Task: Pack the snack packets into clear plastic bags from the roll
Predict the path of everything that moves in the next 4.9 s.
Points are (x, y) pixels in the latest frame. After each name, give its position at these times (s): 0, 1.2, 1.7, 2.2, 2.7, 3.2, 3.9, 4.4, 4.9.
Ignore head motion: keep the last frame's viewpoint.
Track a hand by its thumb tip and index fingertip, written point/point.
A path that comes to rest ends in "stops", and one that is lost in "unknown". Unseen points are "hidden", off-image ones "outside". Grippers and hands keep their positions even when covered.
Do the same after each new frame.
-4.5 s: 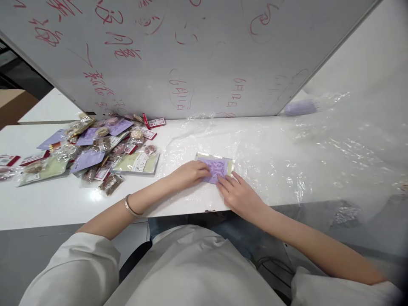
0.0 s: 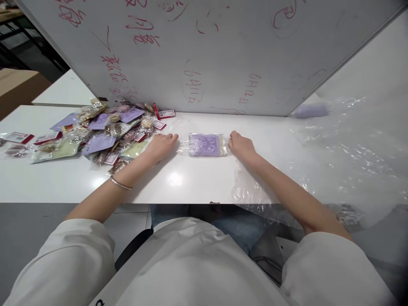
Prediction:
stack of purple and green foil-backed packets: (207, 145) (210, 135) (207, 132) (200, 126) (205, 131) (283, 89) (310, 107) stops
clear plastic bag: (204, 143) (208, 134) (207, 131) (200, 126) (205, 130) (281, 89) (311, 106) stops
clear plastic bag: (256, 190) (256, 190) (256, 190) (256, 190) (256, 190) (256, 190) (256, 190) (231, 158) (197, 159)
left hand: (170, 140)/(173, 141) (180, 136)/(181, 119) (186, 138)/(189, 131) (194, 121)/(200, 121) (205, 129)/(203, 125) (204, 129)/(205, 126) (210, 141)/(212, 142) (198, 137)/(202, 137) (156, 162)/(157, 154)
right hand: (233, 140)/(231, 137) (237, 133)/(238, 118) (222, 140)/(221, 122) (221, 129)/(216, 110) (210, 130)/(204, 129) (294, 95)/(289, 92) (269, 139)/(267, 131) (234, 130)/(231, 134) (227, 130)/(233, 116)

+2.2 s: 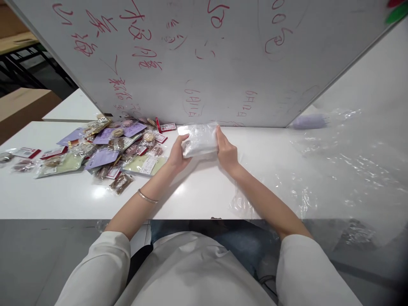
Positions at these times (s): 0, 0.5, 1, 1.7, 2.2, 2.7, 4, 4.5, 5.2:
stack of purple and green foil-backed packets: (200, 140) (205, 145) (279, 105) (309, 120) stops
clear plastic bag: (200, 139) (205, 144) (277, 105) (309, 119) stops
green foil-backed snack packet: (145, 165) (145, 165) (145, 165) (145, 165) (145, 165) (143, 165) (204, 178) (203, 175) (204, 171)
clear plastic bag: (251, 199) (251, 199) (251, 199) (251, 199) (232, 175) (198, 172) (205, 169) (203, 161) (203, 158)
left hand: (194, 137)/(200, 136) (205, 144)/(203, 140) (205, 143)/(205, 139) (210, 155)/(213, 156) (198, 151)/(203, 151) (158, 176)/(158, 167) (187, 217)/(203, 186) (184, 177)/(184, 186) (186, 182)/(197, 173)
right hand: (221, 143)/(216, 124) (210, 145)/(205, 144) (290, 111)/(285, 108) (269, 152)/(267, 143) (233, 144)/(231, 147) (227, 142)/(233, 129) (215, 213)/(204, 187) (223, 174)/(224, 179) (220, 180)/(208, 177)

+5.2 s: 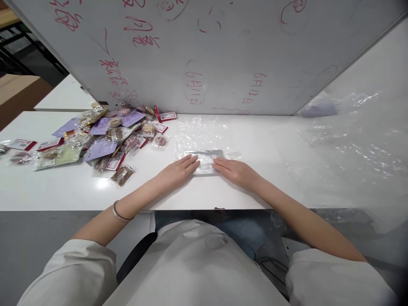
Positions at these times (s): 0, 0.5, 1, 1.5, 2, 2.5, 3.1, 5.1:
green foil-backed snack packet: (207, 162) (206, 161) (211, 163) (212, 164) (214, 162) (214, 141) (216, 139) hidden
clear plastic bag: (205, 149) (206, 153) (209, 154) (213, 158) (214, 161) (213, 141) (215, 139) hidden
left hand: (188, 173)/(199, 164) (193, 156)/(193, 154) (196, 176)/(202, 160) (191, 162)/(194, 155) (196, 170)/(199, 159) (193, 153)/(196, 137) (208, 134)/(210, 142) (218, 145)/(219, 145)
right hand: (223, 171)/(211, 168) (216, 151)/(217, 151) (225, 153)/(224, 151) (232, 170)/(225, 166) (227, 171)/(228, 151) (232, 144)/(231, 126) (222, 146)/(239, 121) (276, 146)/(275, 138)

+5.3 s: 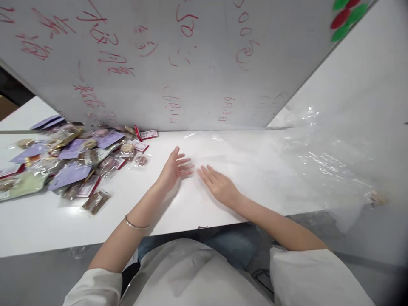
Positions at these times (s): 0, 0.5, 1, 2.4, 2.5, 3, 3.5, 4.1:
small clear packet with round reddish snack: (142, 160) (142, 160) (144, 162) (195, 171) (196, 169) (196, 169) (195, 170) (194, 179)
small clear packet with brown snack: (96, 201) (96, 201) (96, 201) (178, 178) (178, 179) (179, 179) (179, 182) (177, 182)
clear plastic bag: (207, 174) (187, 191) (185, 189) (185, 189) (185, 189) (185, 189) (184, 176) (182, 174)
left hand: (179, 149)/(186, 155) (171, 163)/(166, 154) (147, 166)/(145, 162) (182, 186)/(187, 183) (182, 186)/(188, 182) (163, 208)/(175, 192) (160, 197)/(172, 189) (176, 191)/(185, 183)
right hand: (214, 178)/(201, 167) (182, 211)/(177, 198) (184, 170)/(185, 156) (204, 190)/(194, 177) (214, 194)/(200, 188) (212, 201)/(203, 190) (201, 195)/(194, 194) (202, 172)/(204, 181)

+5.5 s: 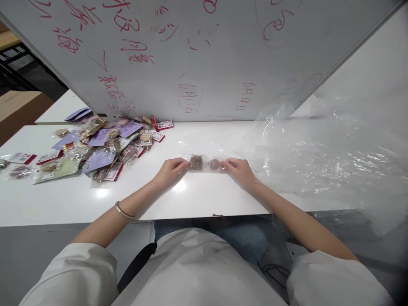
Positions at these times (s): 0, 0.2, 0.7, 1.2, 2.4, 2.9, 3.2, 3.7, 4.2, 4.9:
small clear packet with round reddish snack: (215, 164) (211, 163) (210, 165) (207, 166) (208, 171) (207, 166) (209, 165) (207, 173) (211, 177) (203, 173)
small clear packet with brown snack: (196, 162) (195, 163) (194, 166) (195, 168) (196, 172) (196, 166) (196, 165) (197, 166) (201, 170) (195, 167)
clear plastic bag: (203, 158) (202, 157) (201, 163) (201, 164) (202, 171) (202, 166) (203, 165) (201, 169) (206, 173) (199, 170)
left hand: (188, 163)/(188, 168) (189, 163)/(186, 161) (186, 168)/(190, 167) (188, 175)/(196, 165) (195, 180)/(196, 166) (192, 171)/(198, 158) (187, 168)/(198, 160) (191, 159)/(189, 138) (191, 165)/(201, 156) (184, 164)/(197, 152)
right hand: (221, 162)/(221, 168) (219, 159)/(222, 160) (219, 166)/(214, 162) (215, 170)/(210, 160) (216, 175)/(209, 163) (224, 162)/(210, 160) (224, 164)/(214, 167) (213, 187)/(210, 186) (214, 191)/(208, 186) (200, 184)/(207, 185)

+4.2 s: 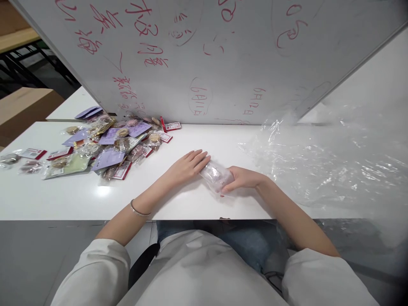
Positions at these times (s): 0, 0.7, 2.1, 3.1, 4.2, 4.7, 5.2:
small clear packet with round reddish snack: (220, 179) (213, 175) (207, 166) hidden hidden hidden hidden
small clear packet with brown snack: (210, 173) (205, 169) (201, 163) hidden hidden hidden hidden
clear plastic bag: (215, 176) (209, 172) (204, 164) hidden hidden hidden hidden
clear plastic bag: hidden hidden (280, 163) (280, 163) (252, 184) (223, 147) (202, 177)
left hand: (199, 167)/(210, 158) (192, 166)/(207, 154) (212, 170)/(204, 152) (209, 158)/(219, 159) (218, 160)/(212, 149) (197, 165)/(188, 174) (163, 160)/(167, 178)
right hand: (223, 194)/(217, 189) (210, 186)/(216, 187) (203, 180)/(205, 157) unknown

